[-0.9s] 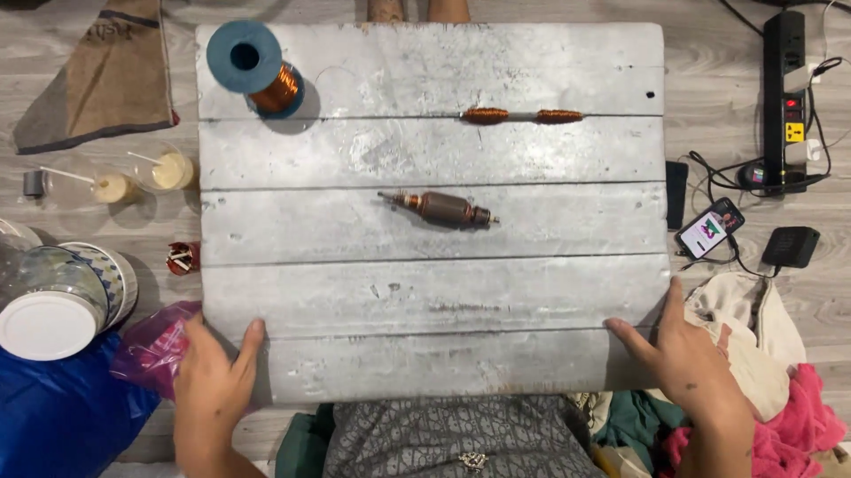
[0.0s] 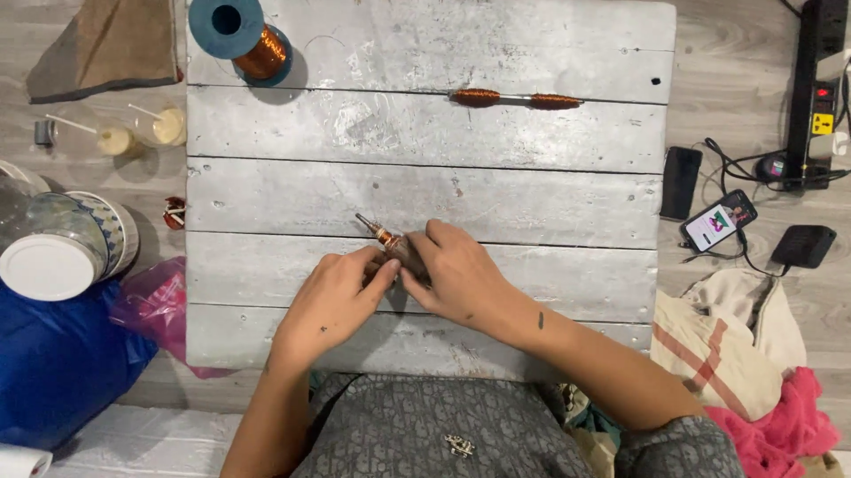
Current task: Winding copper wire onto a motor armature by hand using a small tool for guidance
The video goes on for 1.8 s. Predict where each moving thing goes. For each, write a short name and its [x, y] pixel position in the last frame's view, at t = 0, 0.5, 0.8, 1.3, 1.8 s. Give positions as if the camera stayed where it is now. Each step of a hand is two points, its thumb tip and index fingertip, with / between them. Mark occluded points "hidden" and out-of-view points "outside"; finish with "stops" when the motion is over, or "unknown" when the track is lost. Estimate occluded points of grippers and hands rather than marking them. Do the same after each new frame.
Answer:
motor armature with copper windings: [410, 256] [423, 244] [412, 265] stops
left hand: [391, 257]/[385, 283] [427, 231]/[435, 214] [428, 270]/[443, 258] [436, 272]/[430, 277] [433, 267]/[433, 268]
right hand: [401, 270]/[412, 239] [416, 268]/[427, 236] [457, 274]/[459, 215] [449, 270]/[442, 261] [466, 260]/[462, 255]

